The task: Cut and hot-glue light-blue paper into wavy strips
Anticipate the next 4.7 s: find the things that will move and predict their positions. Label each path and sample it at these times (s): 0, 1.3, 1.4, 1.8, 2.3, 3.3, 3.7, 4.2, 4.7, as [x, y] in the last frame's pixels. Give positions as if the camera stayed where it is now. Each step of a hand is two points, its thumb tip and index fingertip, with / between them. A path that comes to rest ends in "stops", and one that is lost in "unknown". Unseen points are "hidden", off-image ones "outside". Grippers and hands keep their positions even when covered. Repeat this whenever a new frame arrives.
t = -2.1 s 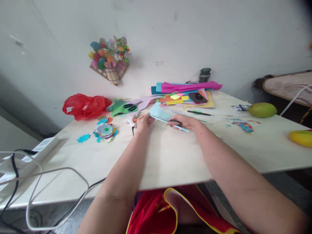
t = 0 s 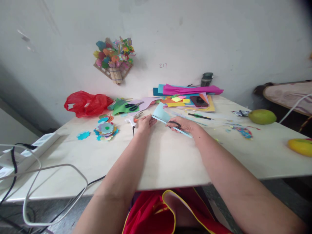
light-blue paper sheet: [162, 114] [165, 111] [165, 111] [166, 111] [168, 111] [169, 111] [167, 124] stops
narrow light-blue paper strip: [172, 126] [172, 126] [173, 126] [173, 128] [174, 127] [175, 128] [173, 128] [168, 127] [160, 125]
left hand: [152, 115]/[152, 116] [156, 116]/[156, 117] [157, 116]/[156, 117] [158, 118]/[157, 119] [160, 118]/[159, 119] [161, 119]/[160, 119] [159, 118]/[158, 119] [153, 115]/[152, 115] [148, 112]/[148, 113]
right hand: [166, 126]/[169, 128] [166, 124]/[169, 126] [166, 124]/[169, 126] [166, 123]/[173, 126] [166, 122]/[169, 126] [166, 123]/[171, 125] [163, 124]/[167, 125] [164, 120]/[165, 120] [167, 117]/[164, 123]

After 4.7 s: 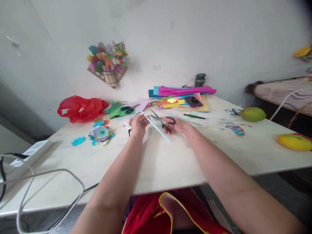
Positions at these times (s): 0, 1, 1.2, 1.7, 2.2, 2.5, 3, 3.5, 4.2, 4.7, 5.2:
black-handled scissors: [163, 121] [163, 121] [163, 121] [165, 114] [162, 127] stops
narrow light-blue paper strip: [156, 127] [154, 133] [153, 133] [151, 130] [154, 128] [156, 127] [157, 125] [153, 121] [156, 117] [173, 115] [175, 116]
left hand: [143, 115]/[144, 116] [147, 116]/[149, 116] [147, 116]/[149, 116] [142, 115]/[144, 114] [144, 114]/[145, 115] [145, 114]/[145, 115] [152, 115]/[152, 119] [145, 113]/[145, 116] [141, 113]/[141, 116] [144, 113]/[143, 116] [153, 121]/[150, 122]
right hand: [162, 119]/[160, 125] [164, 119]/[157, 123] [164, 119]/[157, 121] [162, 115]/[161, 117] [164, 126]/[164, 124] [153, 125]/[157, 130] [154, 125]/[155, 129] [154, 124]/[156, 128] [163, 118]/[164, 121] [181, 111]/[180, 115] [183, 114]/[184, 115]

